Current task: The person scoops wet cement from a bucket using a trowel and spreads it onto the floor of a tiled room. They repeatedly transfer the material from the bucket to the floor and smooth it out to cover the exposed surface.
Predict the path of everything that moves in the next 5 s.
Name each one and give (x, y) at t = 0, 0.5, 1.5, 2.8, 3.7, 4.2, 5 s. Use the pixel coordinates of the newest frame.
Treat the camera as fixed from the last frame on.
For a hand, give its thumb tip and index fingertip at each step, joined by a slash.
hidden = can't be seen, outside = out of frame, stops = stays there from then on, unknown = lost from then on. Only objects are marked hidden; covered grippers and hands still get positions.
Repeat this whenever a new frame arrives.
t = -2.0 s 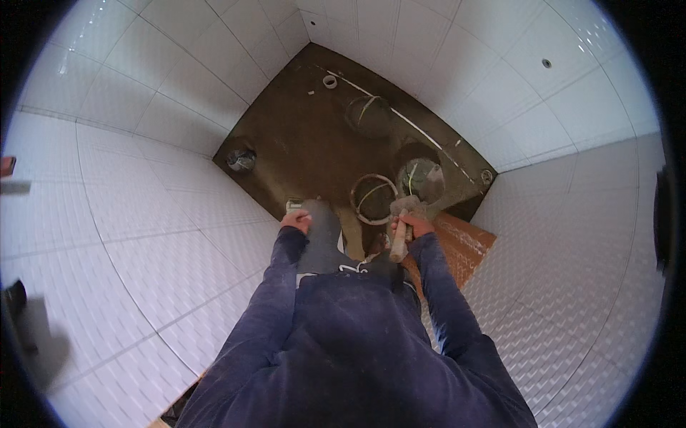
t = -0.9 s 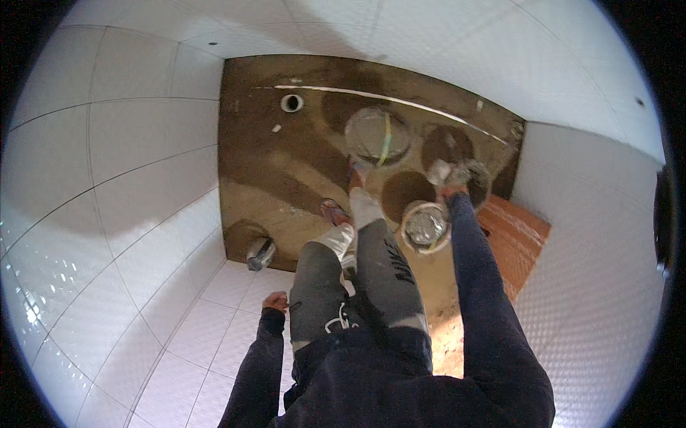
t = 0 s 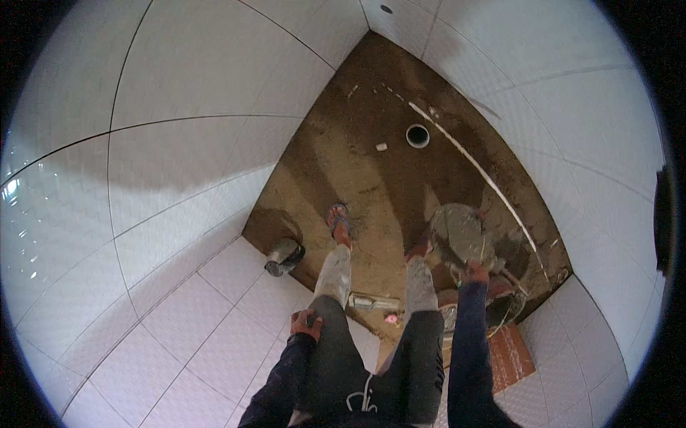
metal trowel: (495, 260) (517, 323) (340, 103) (363, 36) (401, 92) (400, 92) (305, 169)
orange bucket with yellow handle: (461, 235) (387, 303) (329, 151) (343, 120) (342, 130) (344, 135) (323, 199)
left hand: (320, 319)/(310, 313) (397, 269)/(408, 274) (314, 156)/(326, 151) (307, 149)/(316, 139) (307, 128)/(310, 121) (308, 130)/(310, 122) (266, 188)/(289, 174)
right hand: (475, 260)/(473, 262) (453, 411)/(465, 411) (342, 135)/(345, 130) (359, 66)/(365, 63) (383, 115)/(395, 113) (378, 116)/(390, 114) (321, 191)/(315, 185)

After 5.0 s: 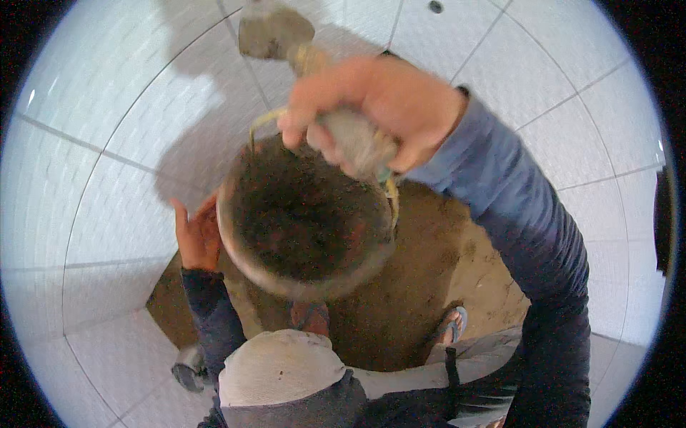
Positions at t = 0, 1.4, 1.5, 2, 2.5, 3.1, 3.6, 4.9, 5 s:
metal trowel: (303, 66) (383, 204) (378, 228) (381, 237) (426, 125) (391, 229) (361, 248) (377, 246) (376, 241)
orange bucket with yellow handle: (308, 214) (389, 243) (390, 245) (359, 231) (349, 229) (368, 226) (373, 239) (391, 240) (390, 239)
left hand: (173, 201)/(223, 191) (382, 219)/(377, 189) (382, 218)/(375, 187) (320, 199)/(317, 175) (302, 197)/(301, 178) (339, 181)/(335, 166) (355, 206)/(351, 184) (382, 208)/(377, 187) (381, 209)/(376, 187)
right hand: (325, 165)/(304, 149) (397, 220)/(397, 208) (398, 249)/(398, 232) (417, 250)/(401, 257) (445, 150)/(444, 132) (426, 238)/(420, 223) (395, 252)/(382, 237) (400, 253)/(389, 233) (400, 249)/(388, 228)

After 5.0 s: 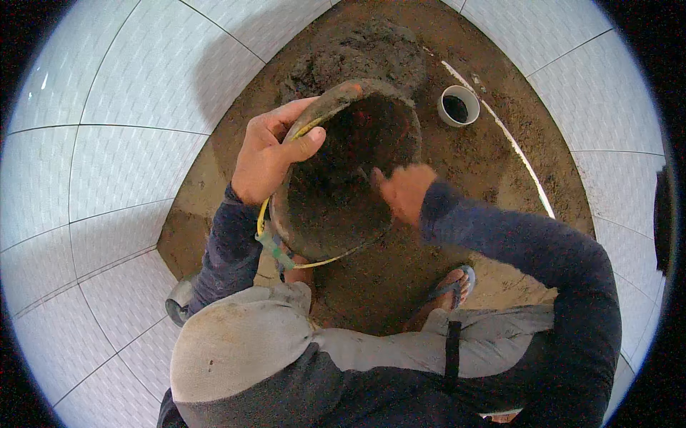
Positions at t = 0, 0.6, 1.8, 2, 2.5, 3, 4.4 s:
metal trowel: (356, 174) (356, 161) (433, 29) (439, 32) (457, 4) (605, 222) (370, 107)
orange bucket with yellow handle: (343, 169) (354, 164) (323, 162) (323, 166) (306, 155) (606, 215) (555, 279)
left hand: (323, 130)/(327, 106) (337, 124)/(337, 99) (253, 132)/(257, 112) (256, 140)/(259, 116) (251, 154)/(277, 70) (647, 176)/(645, 138) unknown
right hand: (385, 186)/(373, 160) (383, 187)/(373, 157) (455, 86)/(457, 60) (452, 84)/(458, 62) (468, 69)/(462, 61) (592, 231)/(579, 221) (407, 140)/(417, 125)

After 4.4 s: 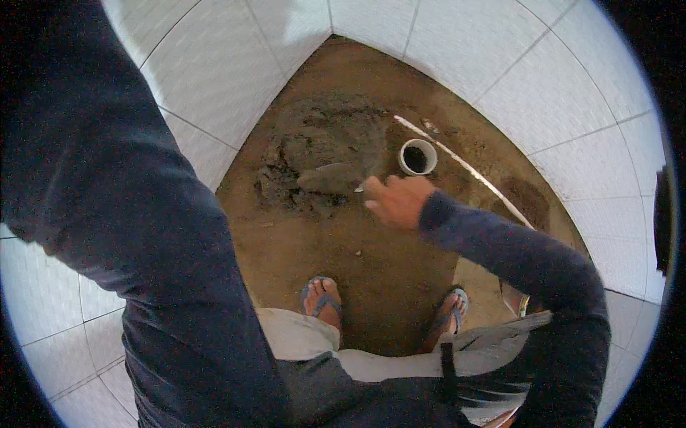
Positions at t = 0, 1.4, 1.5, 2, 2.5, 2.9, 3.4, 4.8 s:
metal trowel: (341, 182) (338, 102) (344, 108) (338, 83) (332, 76) (345, 65) (351, 65) (311, 93)
left hand: outside/(202, 1) (149, 38)/(158, 33) (144, 40)/(153, 35) (130, 22)/(138, 15) (230, 206)/(222, 200) (241, 218)/(227, 210) (245, 217)/(228, 210) (246, 215)/(228, 207)
right hand: (377, 202)/(382, 186) (341, 115)/(358, 118) (343, 123)/(354, 135) (338, 94)/(333, 108) (342, 88)/(357, 87) (346, 75)/(362, 80) (348, 69)/(346, 84) (313, 84)/(333, 98)

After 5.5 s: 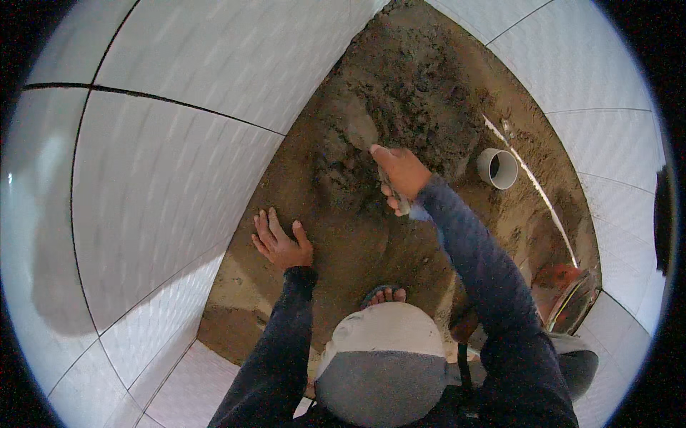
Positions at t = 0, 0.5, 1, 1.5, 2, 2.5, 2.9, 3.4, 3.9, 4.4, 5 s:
metal trowel: (368, 141) (332, 180) (370, 121) (386, 84) (421, 26) (422, 29) (416, 17) (415, 14) (472, 103) (417, 208) (480, 51)
right hand: (375, 150)/(377, 171) (349, 201)/(369, 195) (370, 139)/(384, 155) (409, 80)/(423, 73) (425, 36)/(441, 42) (422, 29)/(429, 44) (410, 18)/(418, 34) (423, 17)/(428, 40) (478, 126)/(491, 118) (422, 219)/(427, 215) (487, 77)/(500, 72)

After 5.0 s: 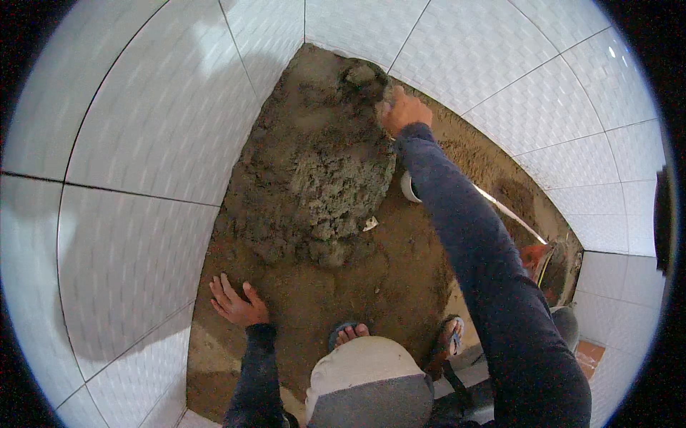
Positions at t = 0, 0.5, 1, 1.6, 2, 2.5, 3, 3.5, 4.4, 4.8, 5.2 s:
metal trowel: (372, 86) (354, 85) (353, 90) (325, 73) (304, 65) (443, 89) (608, 299) (562, 298) outside (554, 393) (596, 365)
orange bucket with yellow handle: (547, 267) (547, 267) (547, 267) (547, 267) (547, 267) (547, 267) (547, 267) (546, 276) outside hidden hidden
pale pink bucket of wet cement: hidden hidden hidden hidden hidden hidden (491, 373) (491, 373) (491, 373) (498, 394) (514, 341)
left hand: (244, 283)/(222, 275) (246, 286)/(222, 279) (244, 287)/(219, 281) (243, 287)/(217, 283) (246, 288)/(221, 282) (242, 284)/(218, 278) (293, 237)/(288, 220) (529, 278)/(531, 265) (443, 275)/(441, 269) (468, 325)/(462, 318) (501, 323)/(493, 316)
right hand: (383, 107)/(397, 98) (349, 101)/(353, 110) (346, 103)/(353, 104) (316, 87)/(325, 93) (316, 77)/(314, 70) (451, 108)/(459, 106) (590, 319)/(593, 316) (548, 301)/(548, 302) (556, 427)/(555, 427) (538, 404)/(536, 404) (583, 375)/(579, 371)

